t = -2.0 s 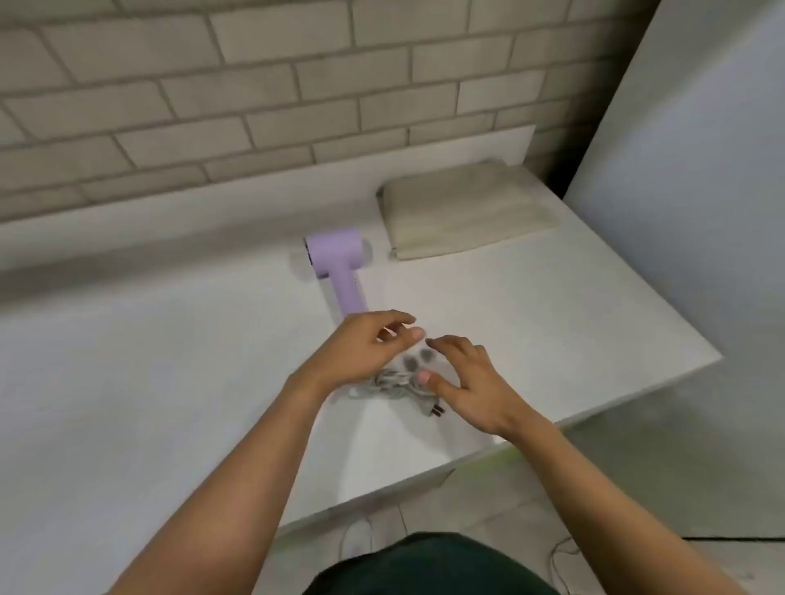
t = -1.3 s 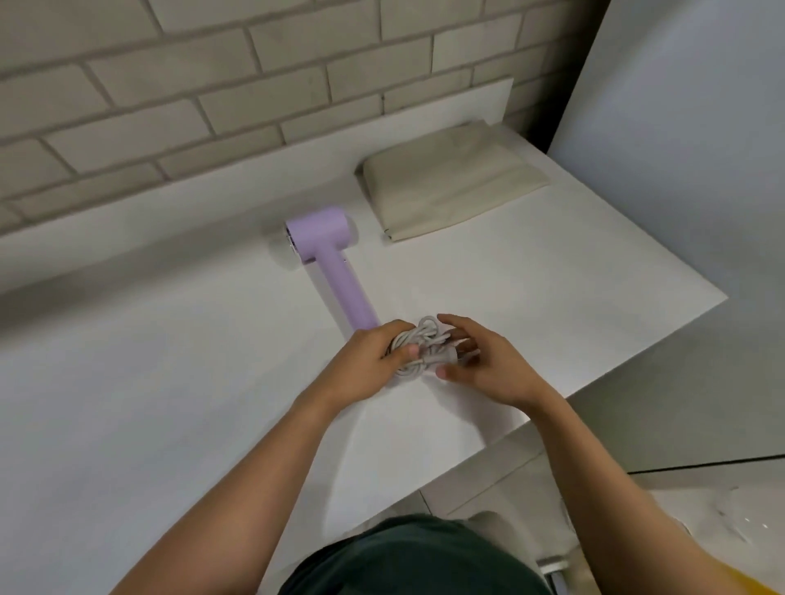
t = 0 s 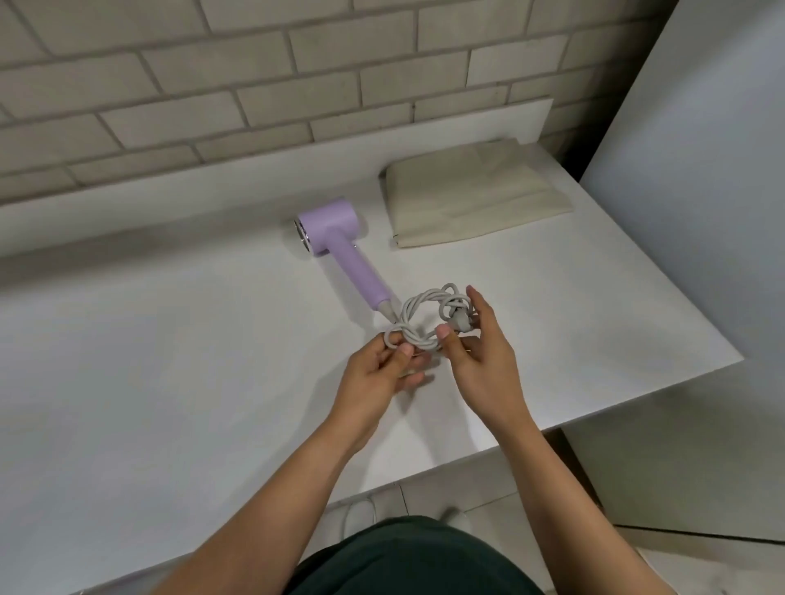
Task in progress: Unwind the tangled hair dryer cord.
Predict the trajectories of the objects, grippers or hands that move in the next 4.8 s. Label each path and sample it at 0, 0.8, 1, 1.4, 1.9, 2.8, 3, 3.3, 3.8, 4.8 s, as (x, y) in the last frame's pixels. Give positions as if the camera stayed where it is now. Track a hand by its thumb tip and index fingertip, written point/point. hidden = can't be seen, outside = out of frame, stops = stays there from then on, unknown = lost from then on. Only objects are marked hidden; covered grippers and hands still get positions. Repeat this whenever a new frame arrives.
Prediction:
grey hair dryer power cord: (429, 317) (426, 331) (427, 331) (421, 327) (420, 330) (419, 328) (424, 322) (438, 314) (440, 324) (411, 313)
left hand: (406, 346)/(418, 335) (404, 336)/(410, 331) (402, 333)/(403, 335) (409, 342)/(415, 335) (408, 323)/(410, 330) (390, 301)/(402, 306) (385, 300)/(374, 290) (371, 286)/(370, 281) (382, 315)/(384, 296) (406, 255)/(413, 264)
right hand: (445, 325)/(468, 287) (428, 334)/(444, 304) (437, 335)/(440, 314) (434, 334)/(443, 321) (430, 351)/(437, 315) (441, 342)/(432, 340) (450, 339)/(442, 325) (469, 334)/(464, 312) (451, 365)/(452, 324) (441, 320)/(430, 300)

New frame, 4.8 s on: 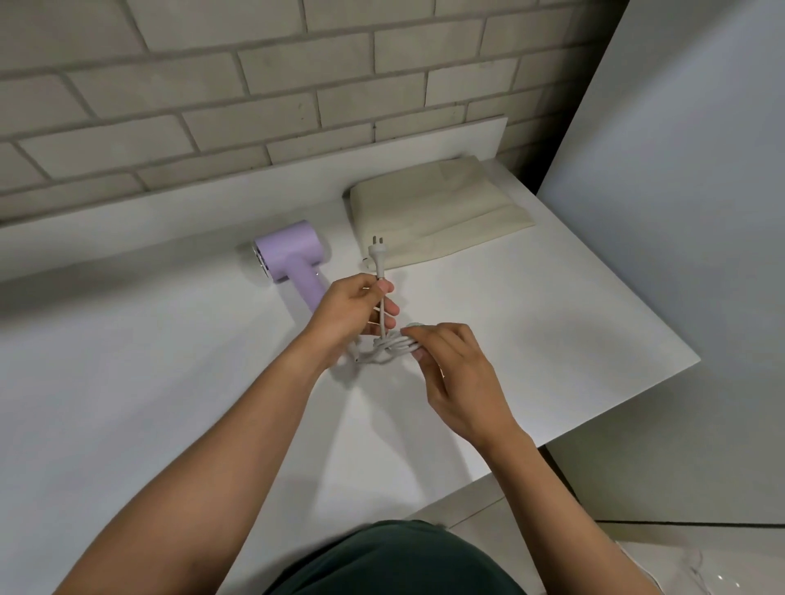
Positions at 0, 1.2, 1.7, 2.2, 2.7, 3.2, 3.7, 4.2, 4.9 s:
grey hair dryer power cord: (390, 346) (404, 347) (386, 356) (386, 347) (374, 359) (360, 361) (347, 355) (344, 359) (338, 347)
left hand: (381, 284)/(388, 292) (393, 316)/(401, 328) (379, 312)/(390, 327) (400, 327)/(385, 333) (370, 312)/(351, 351) (353, 302)/(364, 340) (357, 335)/(354, 337) (350, 339)/(342, 347) (345, 312)/(339, 327)
right hand: (423, 351)/(409, 331) (423, 334)/(414, 320) (388, 333)/(384, 326) (426, 267)/(419, 277) (412, 290)/(408, 275) (377, 323)/(363, 322) (445, 269)/(454, 268) (434, 307)/(443, 290) (405, 308)/(388, 296)

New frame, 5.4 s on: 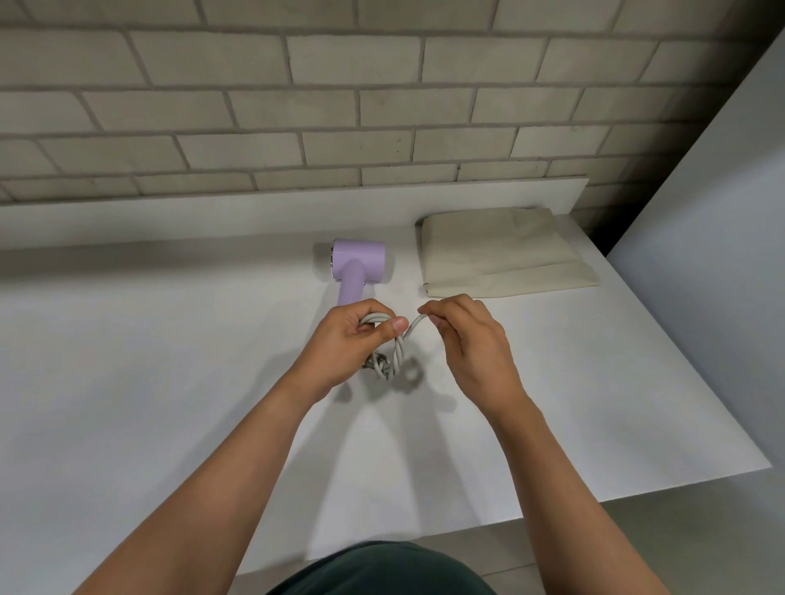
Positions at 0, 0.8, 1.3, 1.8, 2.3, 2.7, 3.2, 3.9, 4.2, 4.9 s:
grey hair dryer power cord: (389, 350) (385, 342) (390, 340) (392, 354) (410, 359) (418, 371) (426, 366) (423, 354) (419, 367) (433, 347)
left hand: (405, 319)/(395, 331) (399, 298)/(393, 318) (411, 286)/(398, 306) (440, 305)/(412, 318) (429, 311)/(430, 334) (425, 343)/(428, 354) (411, 339)/(424, 333) (404, 302)/(413, 309) (429, 338)/(436, 330) (389, 292)/(400, 286)
right hand: (439, 318)/(424, 311) (421, 314)/(411, 315) (433, 324)/(426, 301) (415, 346)/(409, 319) (438, 339)/(427, 327) (442, 346)/(436, 342) (445, 356)/(433, 350) (444, 346)/(437, 349) (438, 351)/(427, 345) (456, 338)/(447, 331)

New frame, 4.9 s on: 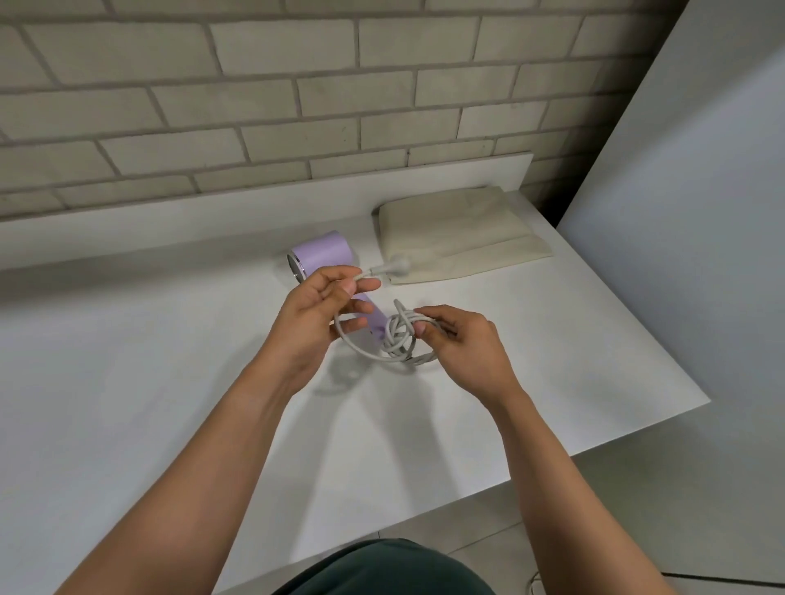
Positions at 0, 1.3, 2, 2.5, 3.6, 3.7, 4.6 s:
grey hair dryer power cord: (400, 334) (403, 346) (401, 341) (382, 358) (374, 344) (374, 348) (374, 305)
left hand: (349, 284)/(360, 277) (381, 374)/(367, 366) (387, 317)/(407, 326) (380, 324)/(390, 341) (372, 295)/(385, 318) (379, 303)/(388, 325) (383, 304)/(365, 276)
right hand: (421, 323)/(411, 316) (423, 339)/(414, 326) (415, 332)/(403, 328) (451, 267)/(443, 255) (413, 352)/(388, 343) (423, 325)/(406, 302) (409, 309)/(404, 303)

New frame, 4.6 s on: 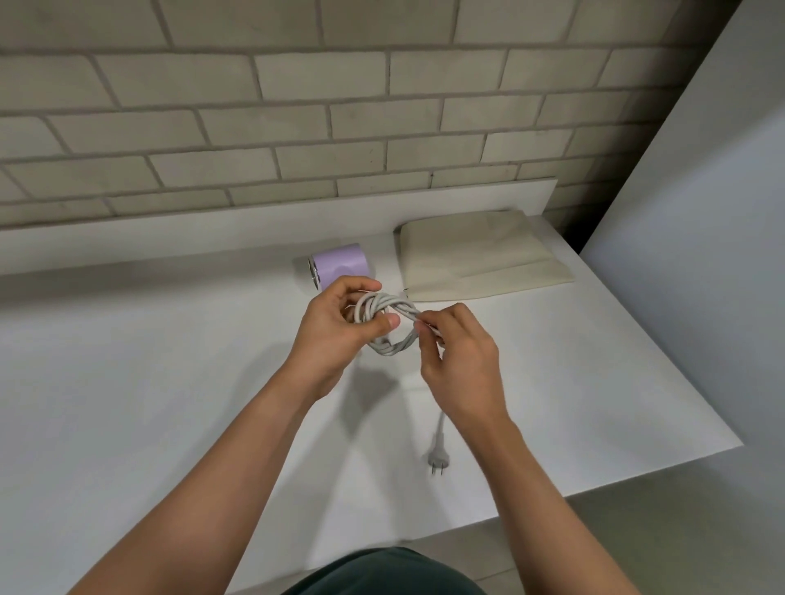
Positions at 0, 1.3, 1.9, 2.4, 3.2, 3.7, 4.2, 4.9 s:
grey hair dryer power cord: (388, 320) (396, 339) (396, 337) (398, 335) (397, 333) (393, 342) (396, 338) (413, 324)
left hand: (396, 319)/(381, 291) (374, 293)/(382, 277) (351, 273)/(362, 274) (359, 249)/(365, 261) (370, 269)/(378, 285) (394, 290)/(388, 314) (343, 285)/(356, 308) (317, 318)/(325, 341)
right hand: (422, 325)/(418, 320) (417, 336)/(408, 335) (417, 334)/(409, 335) (416, 328)/(409, 325) (417, 322)/(416, 337) (411, 329)/(402, 336) (413, 322)/(404, 332) (430, 311)/(423, 318)

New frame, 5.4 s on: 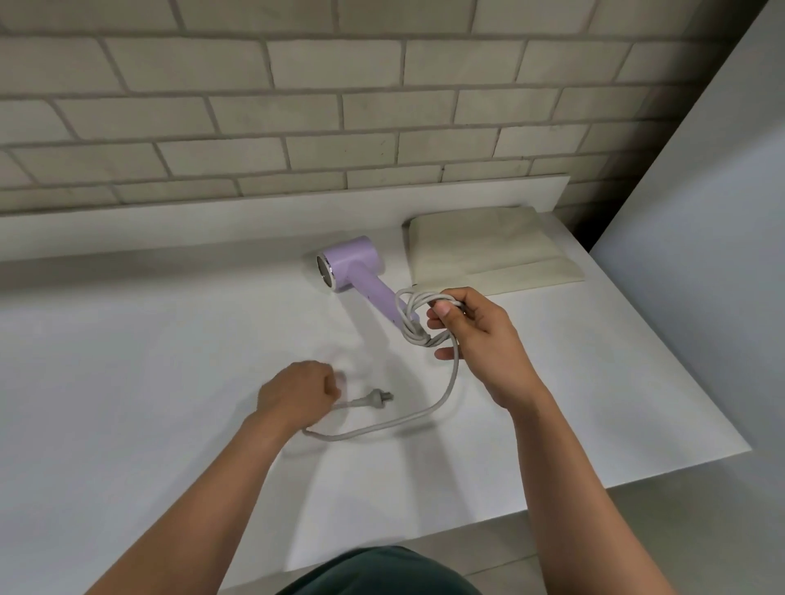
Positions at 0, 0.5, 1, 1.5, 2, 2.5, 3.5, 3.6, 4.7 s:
grey hair dryer power cord: (424, 319) (424, 310) (420, 317) (416, 328) (412, 354) (412, 356) (389, 340) stops
left hand: (334, 385)/(330, 396) (402, 298)/(413, 291) (409, 288)/(431, 288) (405, 292)/(426, 305) (415, 324)/(424, 336) (421, 366)/(434, 348) (405, 339)/(399, 337) (409, 338)/(403, 337) (406, 344)/(395, 340)
right hand: (444, 303)/(432, 301) (431, 314)/(434, 296) (417, 331)/(427, 326) (434, 321)/(424, 320) (455, 272)/(448, 262) (454, 275)/(448, 264) (466, 300)/(458, 289) (480, 284)/(473, 273) (446, 310)/(451, 311)

